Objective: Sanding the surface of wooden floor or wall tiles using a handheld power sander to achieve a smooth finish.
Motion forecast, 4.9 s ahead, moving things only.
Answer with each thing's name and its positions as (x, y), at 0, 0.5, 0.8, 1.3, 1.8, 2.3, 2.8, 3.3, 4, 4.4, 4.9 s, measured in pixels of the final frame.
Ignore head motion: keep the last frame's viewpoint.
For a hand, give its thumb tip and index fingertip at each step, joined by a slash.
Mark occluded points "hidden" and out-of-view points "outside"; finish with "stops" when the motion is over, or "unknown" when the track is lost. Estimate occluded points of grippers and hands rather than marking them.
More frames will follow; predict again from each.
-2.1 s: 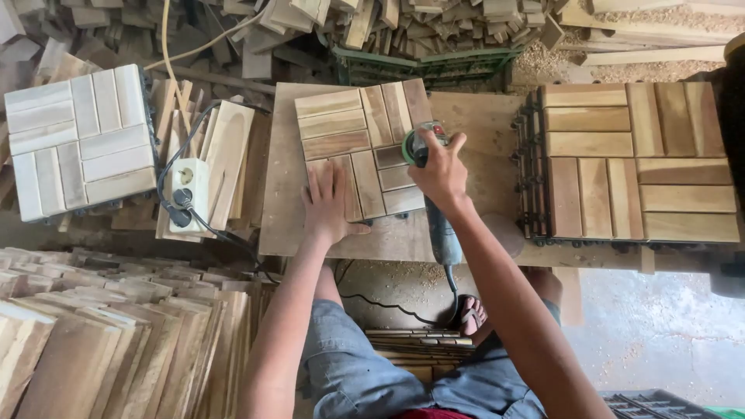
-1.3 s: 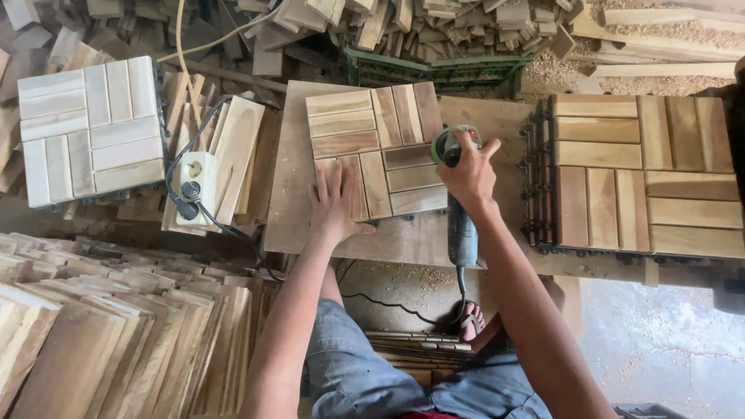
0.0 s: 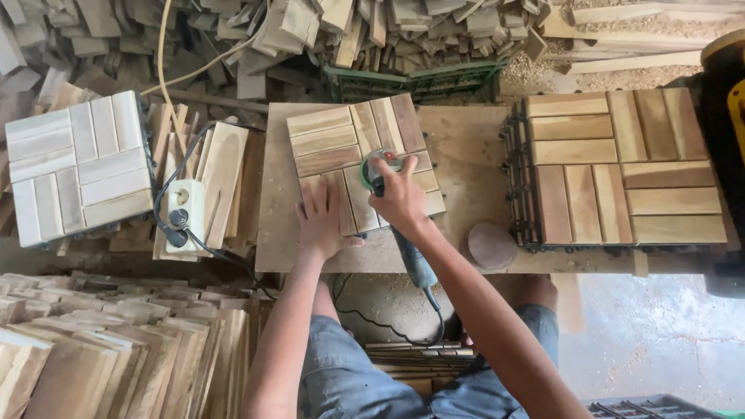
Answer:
blue-grey power sander with green disc: (398, 216) (433, 202) (399, 211) (441, 198) (400, 212) (446, 200) (414, 216) (425, 222) (441, 226) (409, 241) (422, 243)
left hand: (363, 245)/(335, 184) (362, 247)/(334, 186) (364, 246)/(335, 186) (364, 247)/(334, 186) (365, 244)/(335, 185) (365, 245)/(335, 185) (366, 246)/(335, 186) (364, 246)/(335, 184) (363, 247)/(333, 183) (362, 239)/(331, 198) (366, 253)/(338, 217)
right hand: (375, 199)/(373, 163) (417, 179)/(423, 144) (375, 190)/(375, 154) (422, 174)/(429, 140) (377, 192)/(375, 157) (428, 175)/(437, 141) (395, 194)/(394, 162) (407, 199)/(410, 165) (423, 202)/(430, 168) (382, 222)/(381, 184) (401, 218)/(404, 183)

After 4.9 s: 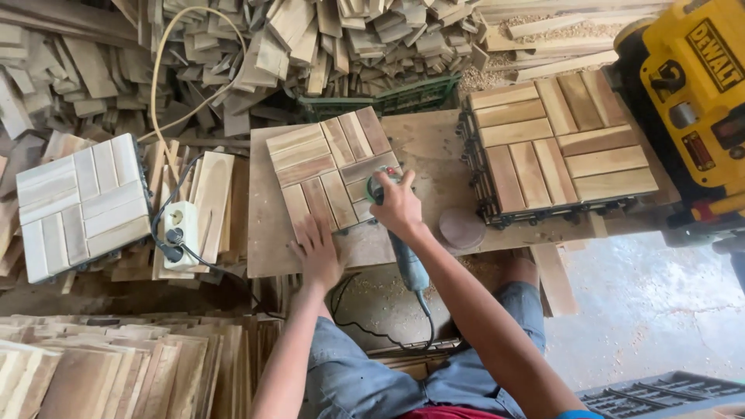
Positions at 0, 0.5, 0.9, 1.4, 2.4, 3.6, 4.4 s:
blue-grey power sander with green disc: (399, 229) (410, 227) (403, 229) (402, 225) (403, 233) (416, 221) (382, 225)
left hand: (352, 248)/(322, 218) (439, 248)/(417, 242) (432, 250)/(410, 244) (434, 247)/(419, 245) (443, 251)/(422, 247) (431, 257)/(410, 211) (404, 262)/(378, 216)
right hand: (378, 209)/(376, 178) (386, 210)/(386, 177) (379, 208)/(381, 177) (372, 200)/(375, 173) (370, 200)/(374, 177) (388, 183)/(395, 163) (350, 208)/(365, 172)

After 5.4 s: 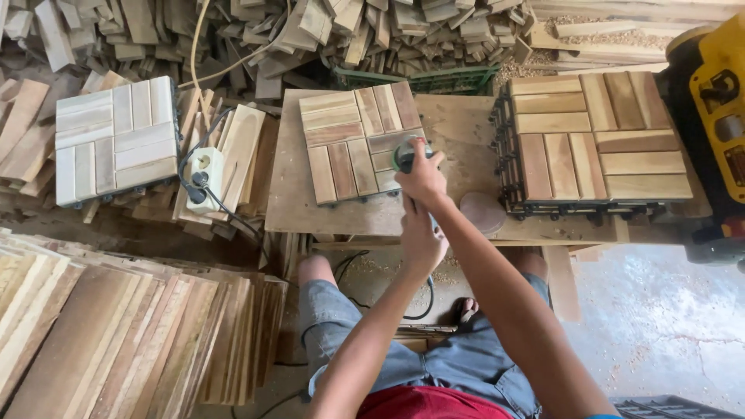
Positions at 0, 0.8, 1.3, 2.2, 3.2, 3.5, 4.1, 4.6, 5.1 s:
blue-grey power sander with green disc: (421, 194) (409, 208) (434, 202) (446, 197) (435, 201) (413, 206) (414, 202) (449, 198) (395, 203)
left hand: (438, 229)/(420, 189) (433, 245)/(409, 205) (451, 243)/(434, 205) (463, 241)/(447, 198) (457, 246)/(434, 205) (445, 248)/(411, 208) (441, 249)/(414, 208) (469, 245)/(451, 201) (427, 244)/(392, 203)
right hand: (399, 177)/(410, 143) (384, 193)/(394, 157) (413, 187)/(427, 154) (425, 186)/(440, 151) (414, 191)/(423, 155) (390, 201)/(393, 161) (392, 196)/(399, 158) (432, 188)/(441, 153) (371, 201)/(374, 162)

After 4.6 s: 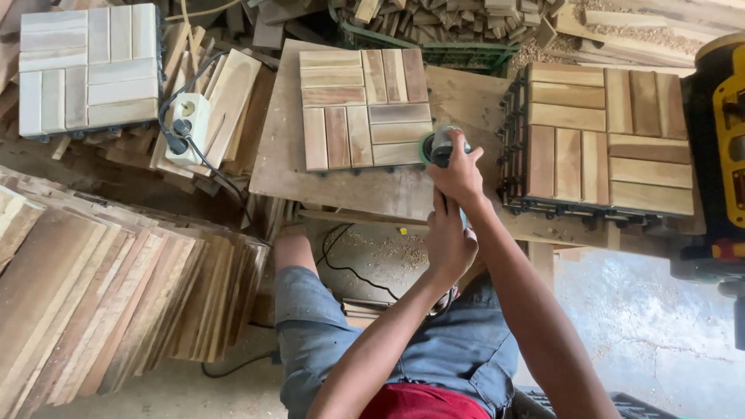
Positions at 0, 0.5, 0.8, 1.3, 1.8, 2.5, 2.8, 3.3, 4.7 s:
blue-grey power sander with green disc: (448, 184) (391, 182) (445, 181) (384, 180) (446, 181) (444, 176) (417, 175) (431, 172) (390, 166)
left hand: (462, 236)/(451, 188) (419, 229)/(389, 182) (460, 233)/(448, 185) (414, 225)/(382, 178) (459, 230)/(445, 181) (457, 224)/(444, 176) (436, 223)/(420, 173) (449, 220)/(432, 171) (413, 209)/(387, 167)
right hand: (431, 171)/(447, 135) (367, 176)/(375, 136) (428, 168)/(446, 132) (359, 174)/(366, 133) (425, 168)/(445, 130) (425, 162)/(444, 126) (399, 162)/(415, 124) (412, 160)/(428, 122) (367, 156)/(379, 114)

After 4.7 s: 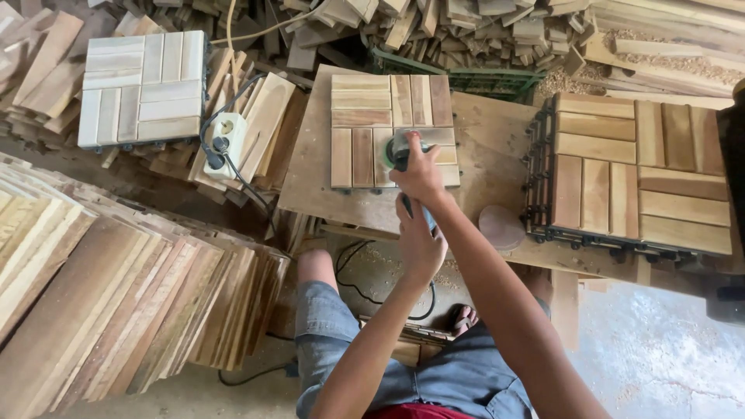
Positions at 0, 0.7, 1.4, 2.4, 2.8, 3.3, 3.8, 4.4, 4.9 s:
blue-grey power sander with green disc: (414, 187) (433, 183) (460, 174) (450, 161) (416, 156) (455, 155) (455, 164) (450, 184) (432, 180)
left hand: (436, 230)/(412, 188) (448, 225)/(432, 183) (472, 219)/(460, 173) (459, 206)/(451, 164) (436, 200)/(415, 160) (469, 199)/(458, 156) (462, 210)/(456, 166) (460, 236)/(450, 190) (453, 227)/(431, 181)
right hand: (393, 176)/(406, 137) (414, 168)/(431, 131) (441, 160)/(465, 125) (436, 147)/(457, 115) (395, 150)/(408, 113) (441, 144)/(460, 112) (442, 151)/(464, 119) (434, 174)/(455, 140) (413, 173)/(427, 133)

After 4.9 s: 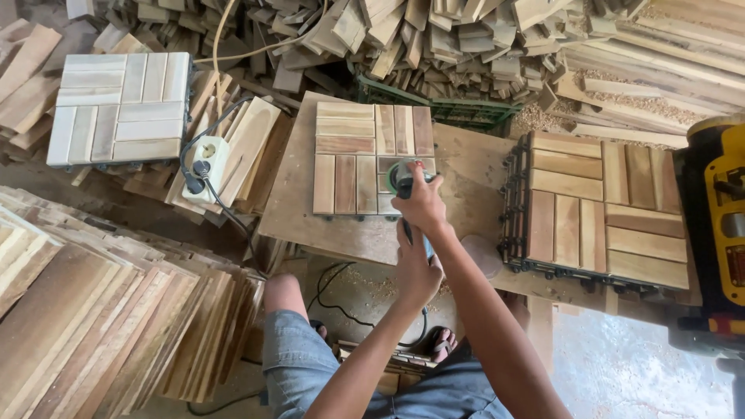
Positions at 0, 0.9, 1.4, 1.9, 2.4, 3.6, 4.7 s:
blue-grey power sander with green disc: (413, 213) (419, 226) (404, 228) (448, 234) (393, 241) (438, 238) (434, 226)
left hand: (433, 260)/(412, 215) (435, 278)/(419, 229) (426, 279)/(403, 229) (455, 288)/(450, 242) (423, 296)/(394, 247) (446, 290)/(438, 243) (442, 278)/(437, 232)
right hand: (394, 204)/(409, 165) (398, 217)/(418, 178) (384, 225)/(398, 180) (436, 226)/(458, 189) (377, 241)/(383, 195) (426, 228)/(447, 191) (422, 217)/(442, 179)

